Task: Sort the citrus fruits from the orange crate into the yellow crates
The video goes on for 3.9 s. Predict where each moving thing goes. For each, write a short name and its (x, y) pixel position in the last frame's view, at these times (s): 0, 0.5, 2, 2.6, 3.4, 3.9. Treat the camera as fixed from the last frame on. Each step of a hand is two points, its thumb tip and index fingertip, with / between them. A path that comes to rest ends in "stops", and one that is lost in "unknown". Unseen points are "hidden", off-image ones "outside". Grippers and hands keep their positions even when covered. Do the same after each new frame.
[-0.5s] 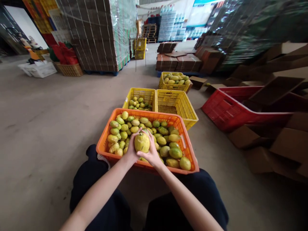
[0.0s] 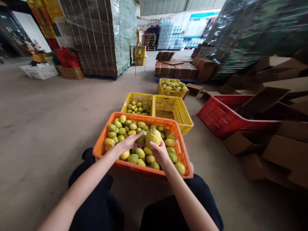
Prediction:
large yellow citrus fruit: (153, 139) hidden (158, 142) (158, 142) (155, 141) (160, 143)
light green citrus fruit: (141, 137) (135, 132) (137, 134) (132, 134) (139, 136) (136, 138)
left hand: (144, 133)/(145, 136) (141, 137)/(135, 127) (136, 131)/(139, 129) (128, 130)/(138, 132) (143, 143)/(135, 132) (134, 130)/(140, 131)

